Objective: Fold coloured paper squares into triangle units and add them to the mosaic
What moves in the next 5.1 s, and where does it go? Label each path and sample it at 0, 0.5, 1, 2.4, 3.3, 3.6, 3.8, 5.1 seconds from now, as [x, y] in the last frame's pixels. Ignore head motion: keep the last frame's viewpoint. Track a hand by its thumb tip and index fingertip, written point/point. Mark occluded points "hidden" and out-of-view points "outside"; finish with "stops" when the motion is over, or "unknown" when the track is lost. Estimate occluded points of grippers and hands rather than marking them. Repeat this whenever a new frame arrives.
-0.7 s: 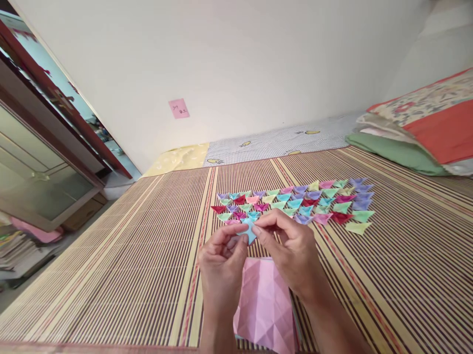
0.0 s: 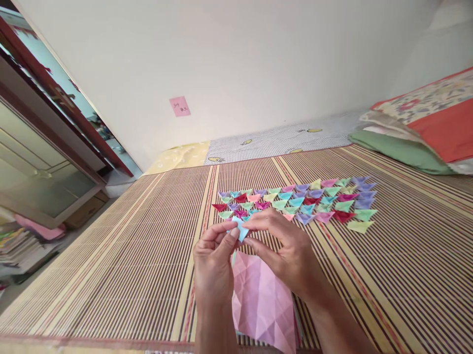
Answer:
light blue folded paper unit: [241, 229] [242, 225] [247, 223] [242, 225] [248, 225] [243, 226] [245, 225] [255, 236]
left hand: [240, 228]/[234, 224] [236, 224]/[240, 221] [245, 227]/[242, 225] [243, 225]/[236, 227] [251, 228]/[245, 231] [246, 225]/[244, 231] [240, 223]/[239, 224] [256, 227]/[257, 238]
right hand: [247, 235]/[241, 229] [253, 226]/[250, 236] [254, 226]/[256, 237] [247, 226]/[246, 235] [254, 223]/[255, 240] [252, 225]/[254, 240] [253, 222]/[249, 238] [259, 222]/[257, 235]

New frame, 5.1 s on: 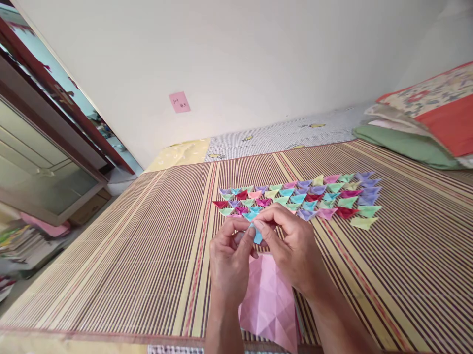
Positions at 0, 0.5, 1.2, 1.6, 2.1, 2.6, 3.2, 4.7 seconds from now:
light blue folded paper unit: [255, 233] [253, 226] [252, 225] [255, 225] [250, 221] [257, 221] [260, 225] [257, 234]
left hand: [256, 224]/[258, 234] [258, 226]/[251, 229] [252, 225]/[254, 225] [255, 229]/[259, 228] [247, 224]/[250, 220] [256, 226]/[264, 225] [265, 229]/[266, 219] [249, 231]/[261, 228]
right hand: [259, 219]/[257, 232] [266, 211]/[265, 223] [263, 217]/[259, 222] [267, 213]/[264, 222] [258, 218]/[257, 221] [264, 217]/[260, 215] [269, 213]/[263, 219] [260, 221]/[263, 229]

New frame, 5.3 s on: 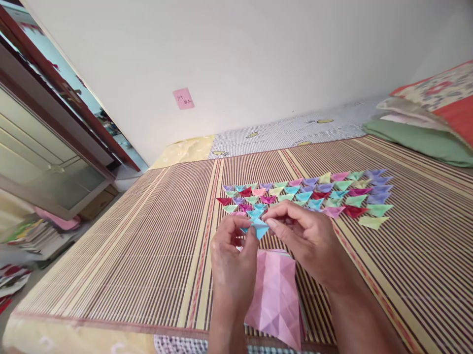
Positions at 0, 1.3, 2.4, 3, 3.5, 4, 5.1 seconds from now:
light blue folded paper unit: [258, 227] [258, 220] [268, 223] [257, 222] [253, 223] [251, 223] [215, 190]
left hand: [253, 226]/[257, 230] [251, 225]/[261, 228] [245, 212]/[248, 210] [257, 218]/[254, 212] [253, 215]/[254, 217] [254, 215]/[255, 216] [195, 219]/[197, 218]
right hand: [268, 218]/[264, 224] [271, 219]/[264, 220] [276, 214]/[275, 222] [263, 216]/[263, 218] [260, 221]/[253, 228] [255, 221]/[252, 230] [212, 187]/[213, 182]

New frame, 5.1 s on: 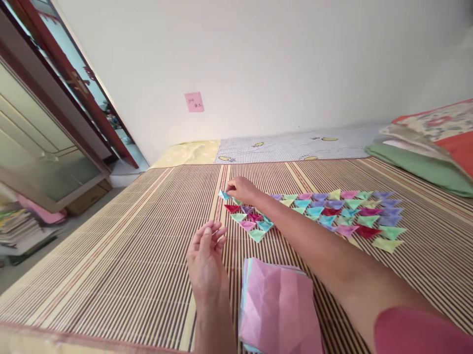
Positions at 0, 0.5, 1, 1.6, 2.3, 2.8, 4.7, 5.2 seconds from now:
left hand: [209, 226]/[210, 225] [205, 228]/[207, 226] [207, 228]/[209, 227] [203, 227]/[207, 227] [191, 228]/[193, 230] [195, 226]/[197, 227] [205, 227]/[208, 228] [206, 228]/[209, 228]

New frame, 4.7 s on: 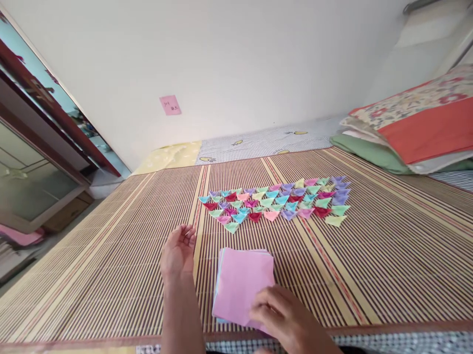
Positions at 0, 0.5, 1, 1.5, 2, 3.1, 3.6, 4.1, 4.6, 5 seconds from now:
light pink paper square: [244, 285] [244, 285] [245, 290] [248, 235] [247, 222] [235, 211] [244, 207] [238, 213] [224, 217] [241, 217]
left hand: [182, 227]/[184, 227] [184, 228]/[186, 227] [187, 226]/[188, 227] [204, 216]/[221, 214] [237, 226]/[236, 229] [219, 222]/[222, 224] [230, 219]/[224, 217] [216, 223]/[217, 217] [218, 222]/[217, 214] [236, 223]/[232, 217]
right hand: outside/[245, 335] [253, 312]/[249, 315] [253, 321]/[260, 327] [267, 217]/[270, 223] [263, 214]/[268, 224] [255, 209]/[253, 209] [259, 207]/[260, 208] [254, 210]/[260, 214] [261, 204]/[263, 205] [253, 210]/[255, 216]

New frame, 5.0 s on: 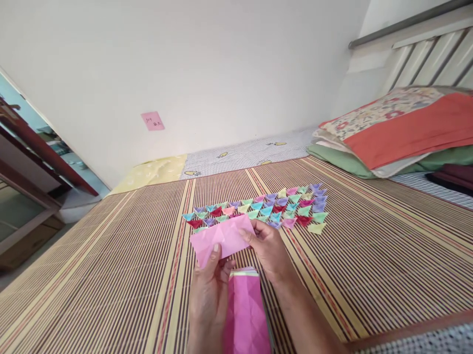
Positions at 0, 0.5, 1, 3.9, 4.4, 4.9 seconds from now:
light pink paper square: [222, 239] [225, 234] [223, 233] [201, 239] stops
left hand: [220, 244]/[216, 238] [223, 246]/[221, 244] [208, 241]/[206, 241] [204, 242]/[200, 246] stops
right hand: [236, 229]/[239, 235] [243, 222]/[246, 233] [243, 223]/[246, 230] unknown

